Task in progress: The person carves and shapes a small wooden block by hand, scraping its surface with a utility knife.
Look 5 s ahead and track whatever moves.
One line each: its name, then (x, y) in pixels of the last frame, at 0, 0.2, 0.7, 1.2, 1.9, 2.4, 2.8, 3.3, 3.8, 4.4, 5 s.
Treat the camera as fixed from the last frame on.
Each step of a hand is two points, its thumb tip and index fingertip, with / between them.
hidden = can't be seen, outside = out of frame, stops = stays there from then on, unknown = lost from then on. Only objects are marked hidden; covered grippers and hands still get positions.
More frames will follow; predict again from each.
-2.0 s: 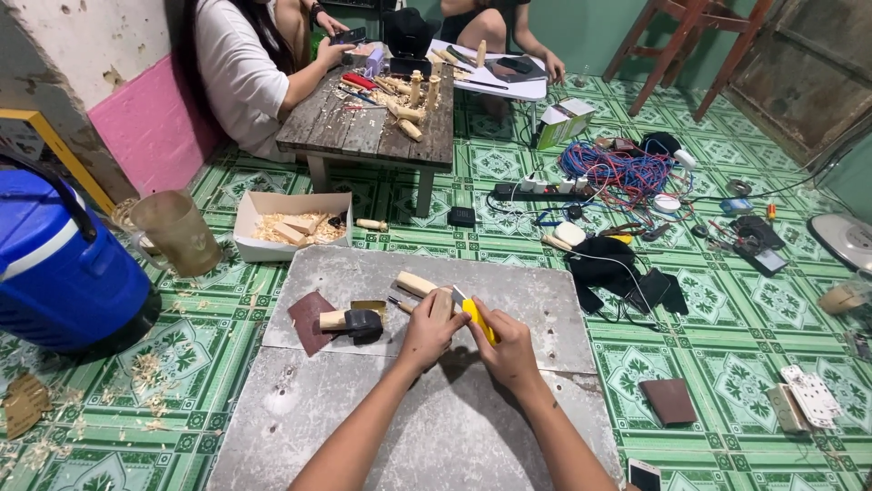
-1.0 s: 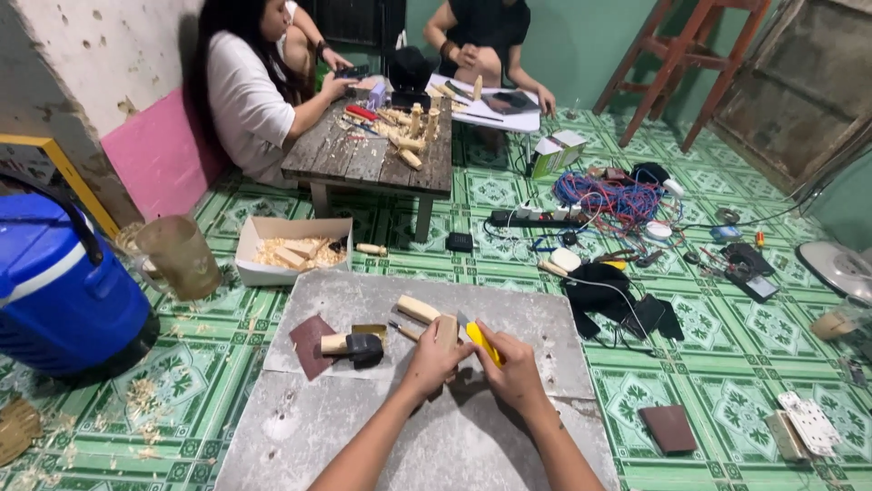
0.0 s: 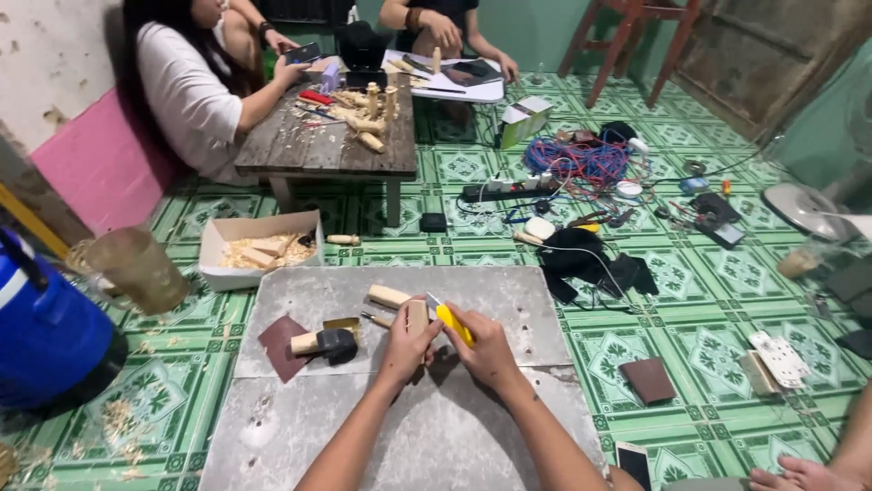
left hand: (439, 321)/(424, 298) (434, 319)/(420, 295) (448, 333)/(435, 301) (444, 326)/(423, 313) (441, 320)/(419, 315) (445, 332)/(436, 312) (440, 321)/(424, 314) (447, 332)/(436, 301) (437, 322)/(430, 294) stops

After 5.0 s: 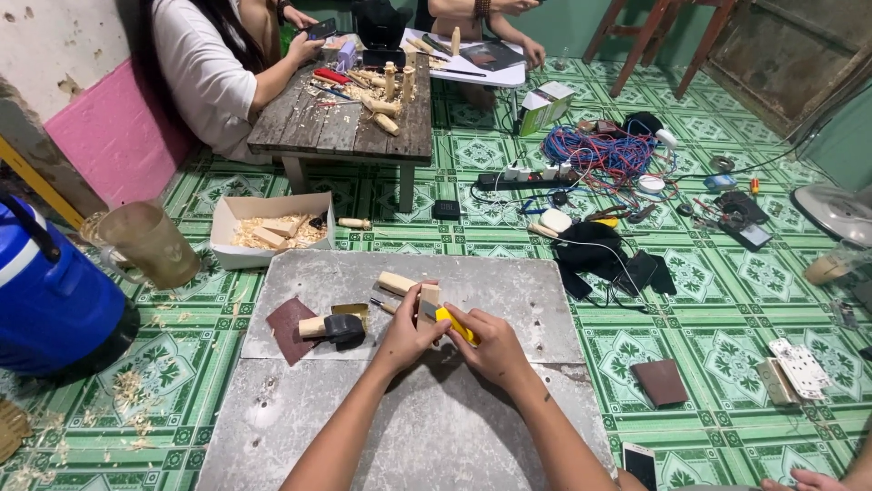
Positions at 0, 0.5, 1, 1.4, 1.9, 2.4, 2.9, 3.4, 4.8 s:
yellow utility knife: (448, 321) (455, 312) (449, 320) (476, 304) (451, 324) stops
left hand: (448, 322)/(434, 282) (455, 319)/(434, 288) (435, 322)/(432, 288) (435, 323)/(441, 296) (432, 320)/(440, 305) (450, 331)/(436, 309) stops
right hand: (452, 333)/(447, 306) (454, 321)/(454, 303) (449, 333)/(444, 306) (471, 311)/(474, 286) (453, 335)/(448, 309) (459, 337)/(450, 310) (461, 334)/(454, 308) (457, 333)/(452, 306) (453, 333)/(447, 305)

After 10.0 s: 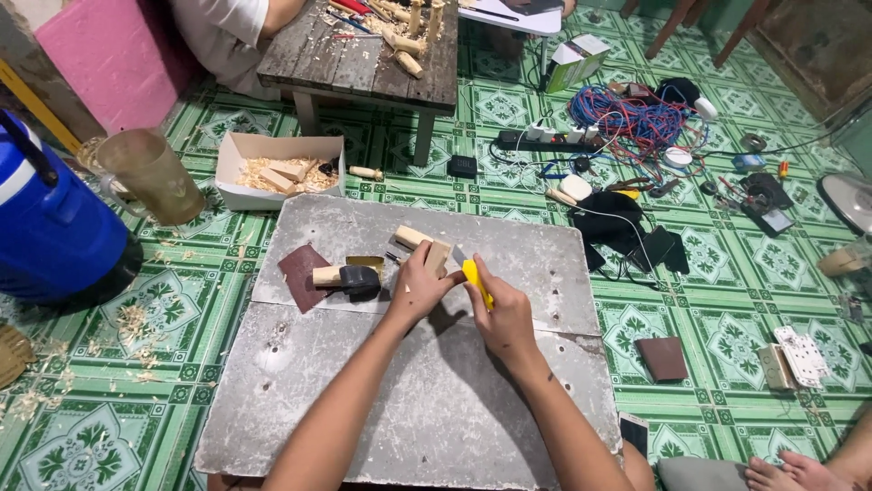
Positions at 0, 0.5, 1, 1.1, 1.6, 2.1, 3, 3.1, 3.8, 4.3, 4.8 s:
yellow utility knife: (473, 276) (476, 281) (483, 271) (486, 270) (472, 280) (476, 278) (496, 266) (494, 266) (478, 278) stops
left hand: (464, 277)/(439, 263) (469, 281)/(453, 260) (469, 268)/(444, 257) (466, 268)/(442, 259) (458, 283)/(452, 259) (464, 284)/(454, 258) (475, 273)/(448, 252) (476, 276)/(449, 256) (477, 279)/(450, 256) (479, 279)/(450, 257) (479, 279)/(456, 259)
right hand: (470, 284)/(474, 255) (470, 289)/(473, 260) (479, 280)/(486, 253) (480, 278)/(488, 250) (468, 291)/(471, 262) (474, 290)/(475, 261) (490, 271)/(496, 245) (487, 275)/(493, 248) (477, 289)/(477, 258) stops

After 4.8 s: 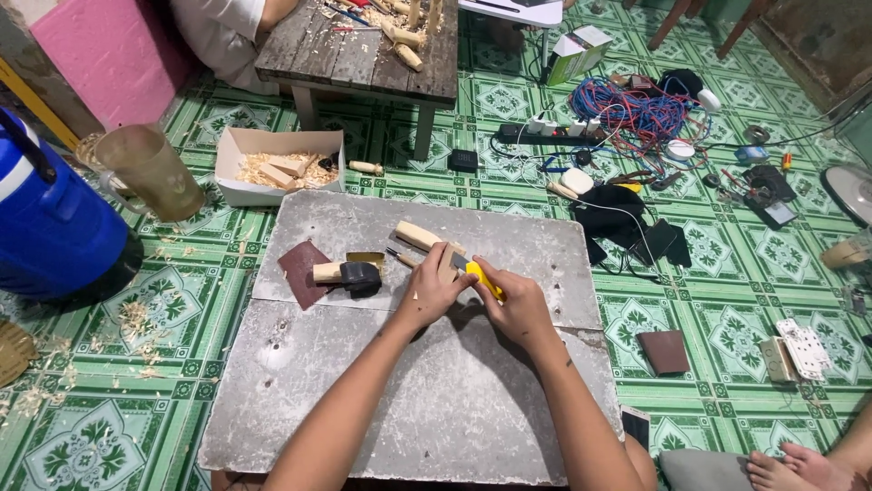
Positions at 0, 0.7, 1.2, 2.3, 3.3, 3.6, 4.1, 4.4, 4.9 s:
left hand: (478, 275)/(455, 255) (473, 265)/(447, 252) (476, 275)/(450, 256) (465, 261)/(443, 250) (476, 287)/(462, 262) (472, 273)/(457, 265) (457, 277)/(454, 255) (463, 281)/(459, 261) (471, 282)/(460, 272)
right hand: (479, 288)/(475, 258) (483, 274)/(489, 249) (475, 288)/(474, 259) (487, 276)/(491, 252) (475, 290)/(475, 262) (485, 274)/(492, 249) (471, 288)/(474, 263) stops

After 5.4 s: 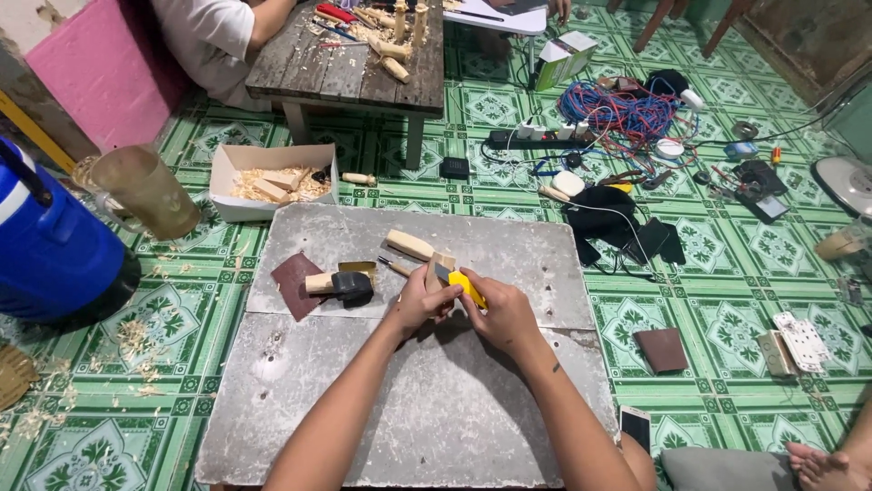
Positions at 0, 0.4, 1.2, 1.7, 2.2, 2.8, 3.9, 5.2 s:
yellow utility knife: (463, 285) (465, 285) (462, 287) (465, 282) (474, 274) (468, 282) (469, 281) (487, 261)
left hand: (462, 285)/(449, 282) (464, 286)/(447, 286) (468, 297)/(456, 275) (469, 284)/(446, 280) (462, 271)/(436, 273) (465, 284)/(442, 270) (468, 279)/(445, 267) (455, 264)/(436, 267)
right hand: (464, 295)/(463, 269) (465, 294)/(465, 269) (462, 302)/(458, 273) (468, 295)/(465, 265) (472, 282)/(477, 256) (469, 292)/(467, 266) (469, 293)/(468, 265) (479, 266)/(481, 251)

